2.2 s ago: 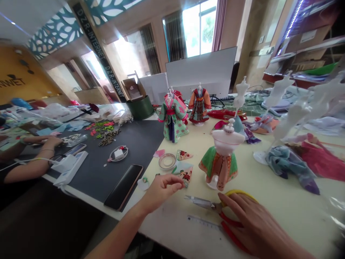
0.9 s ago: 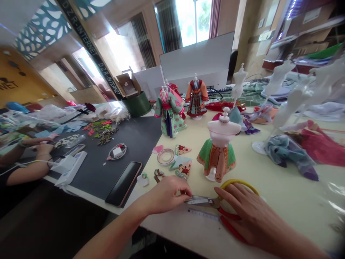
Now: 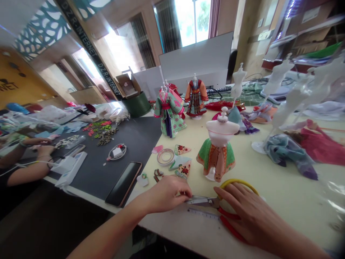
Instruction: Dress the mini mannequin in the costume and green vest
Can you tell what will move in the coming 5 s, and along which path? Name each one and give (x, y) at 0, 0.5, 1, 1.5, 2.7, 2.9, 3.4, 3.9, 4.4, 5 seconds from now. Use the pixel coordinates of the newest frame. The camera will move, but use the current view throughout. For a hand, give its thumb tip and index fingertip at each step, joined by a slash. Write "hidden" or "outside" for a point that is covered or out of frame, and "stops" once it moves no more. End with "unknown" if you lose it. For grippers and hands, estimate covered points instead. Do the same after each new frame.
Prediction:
scissors with red and yellow handles: (221, 204) (223, 202) (225, 219) (228, 234) (228, 247) (228, 247) (228, 250) (229, 247) (228, 246) (230, 239)
left hand: (189, 197)/(193, 201) (173, 172)/(181, 175) (188, 206)/(192, 199) (193, 216)/(192, 220) (189, 228)/(190, 232) (187, 227)/(191, 230) (187, 227)/(194, 227) (187, 229)/(193, 232) (184, 225)/(192, 231) (182, 216)/(184, 202)
right hand: (227, 210)/(214, 191) (228, 209)/(218, 187) (232, 225)/(218, 202) (237, 239)/(217, 213) (235, 249)/(214, 222) (236, 249)/(213, 223) (238, 255)/(216, 226) (238, 254)/(217, 223) (237, 252)/(216, 220) (242, 248)/(225, 217)

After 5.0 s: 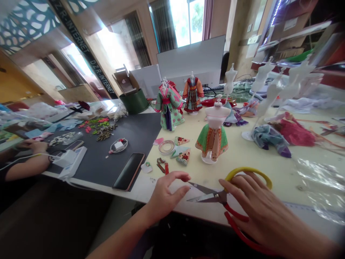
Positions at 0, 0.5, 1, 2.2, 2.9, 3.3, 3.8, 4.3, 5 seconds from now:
scissors with red and yellow handles: (224, 199) (216, 194) (209, 208) (208, 209) (206, 207) (200, 208) stops
left hand: (186, 184)/(187, 176) (210, 185)/(213, 183) (213, 196)/(217, 204) (214, 198)/(219, 206) (211, 197)/(215, 204) (205, 196)/(210, 200) (206, 198)/(209, 202) (206, 199)/(210, 204) (205, 199)/(208, 201)
right hand: (233, 204)/(220, 183) (223, 213)/(222, 184) (216, 191)/(211, 189) (205, 185)/(211, 195) (208, 184)/(211, 195) (211, 185)/(206, 182) (209, 184)/(207, 189) (212, 184)/(212, 193) (209, 186)/(210, 191)

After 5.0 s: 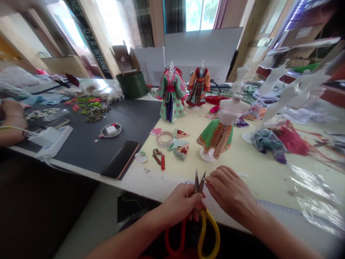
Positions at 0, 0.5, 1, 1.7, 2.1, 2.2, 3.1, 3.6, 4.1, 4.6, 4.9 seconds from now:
scissors with red and yellow handles: (197, 206) (197, 207) (197, 207) (197, 207) (197, 207) (197, 207) (232, 200) (233, 178) (251, 172) (264, 170) (249, 168)
left hand: (202, 196)/(205, 198) (202, 196)/(205, 199) (202, 196)/(206, 199) (202, 196)/(205, 199) (203, 195)/(206, 199) (203, 195)/(206, 199) (241, 184)/(237, 185) (239, 163)/(237, 161) (258, 157)/(257, 155) (268, 155)/(268, 154) (258, 154)/(256, 152)
right hand: (208, 183)/(208, 188) (209, 181)/(209, 190) (211, 176)/(210, 184) (209, 182)/(209, 189) (208, 180)/(209, 188) (208, 179)/(209, 188) (287, 179)/(289, 182) (286, 174)/(286, 179) (307, 177)/(309, 181) (323, 181)/(325, 187) (332, 182)/(332, 187)

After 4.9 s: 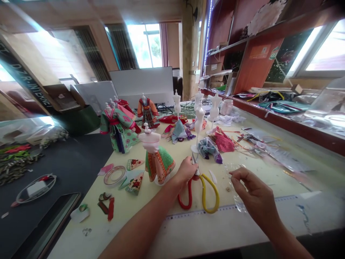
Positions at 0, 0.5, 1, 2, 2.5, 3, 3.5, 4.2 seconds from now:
mini mannequin in green and orange skirt: (156, 155) (156, 155) (156, 155) (152, 159) stops
left hand: (199, 165)/(198, 163) (193, 168)/(193, 162) (165, 169)/(157, 155) (142, 139)/(154, 137) stops
right hand: (232, 178)/(233, 183) (210, 174)/(210, 179) (190, 152)/(192, 158) (159, 134)/(154, 137) (156, 134)/(151, 137) (154, 135)/(150, 137) (155, 136)/(151, 137) (151, 136)/(152, 140)

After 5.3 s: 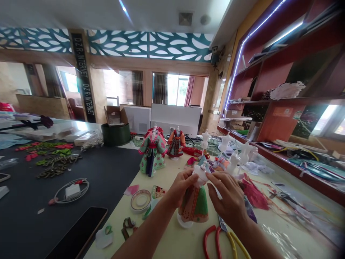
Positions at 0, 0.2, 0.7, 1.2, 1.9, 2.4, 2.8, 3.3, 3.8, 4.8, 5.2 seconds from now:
mini mannequin in green and orange skirt: (195, 194) (195, 195) (207, 203) (206, 203) (203, 189) (204, 208) (206, 211) (204, 215) stops
left hand: (199, 174)/(205, 172) (200, 174)/(205, 172) (216, 193)/(212, 182) (211, 200)/(211, 185) (209, 183)/(206, 172) (206, 178)/(206, 174) (210, 187)/(209, 184) (207, 187)/(211, 186) (208, 187)/(212, 183) (205, 199)/(209, 183) (211, 200)/(211, 189)
right hand: (211, 184)/(205, 175) (211, 184)/(207, 174) (227, 194)/(224, 180) (226, 197)/(219, 188) (215, 175)/(213, 169) (210, 182)/(212, 167) (213, 183)/(217, 169) (212, 184)/(214, 170) (208, 188)/(209, 174) (212, 186)/(213, 172) (214, 186)/(215, 172)

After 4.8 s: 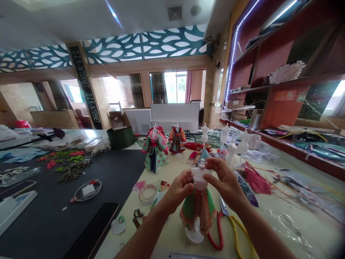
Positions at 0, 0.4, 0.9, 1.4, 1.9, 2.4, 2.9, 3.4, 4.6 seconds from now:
mini mannequin in green and orange skirt: (198, 199) (199, 199) (200, 201) (203, 182) (197, 177) (202, 180) (201, 180) (202, 180) (203, 184)
left hand: (196, 184)/(202, 171) (204, 185)/(205, 176) (208, 183)/(210, 177) (205, 175)/(207, 168) (200, 175)/(202, 169) (204, 177)/(205, 172) (202, 176)/(203, 171) (201, 176)/(201, 170) (209, 177)/(209, 173)
right hand: (204, 173)/(206, 161) (206, 173)/(208, 160) (209, 177)/(211, 162) (215, 175)/(218, 162) (214, 179)/(211, 171) (213, 185)/(210, 172) (213, 185)/(208, 173) (213, 186)/(209, 173) (221, 176)/(217, 174)

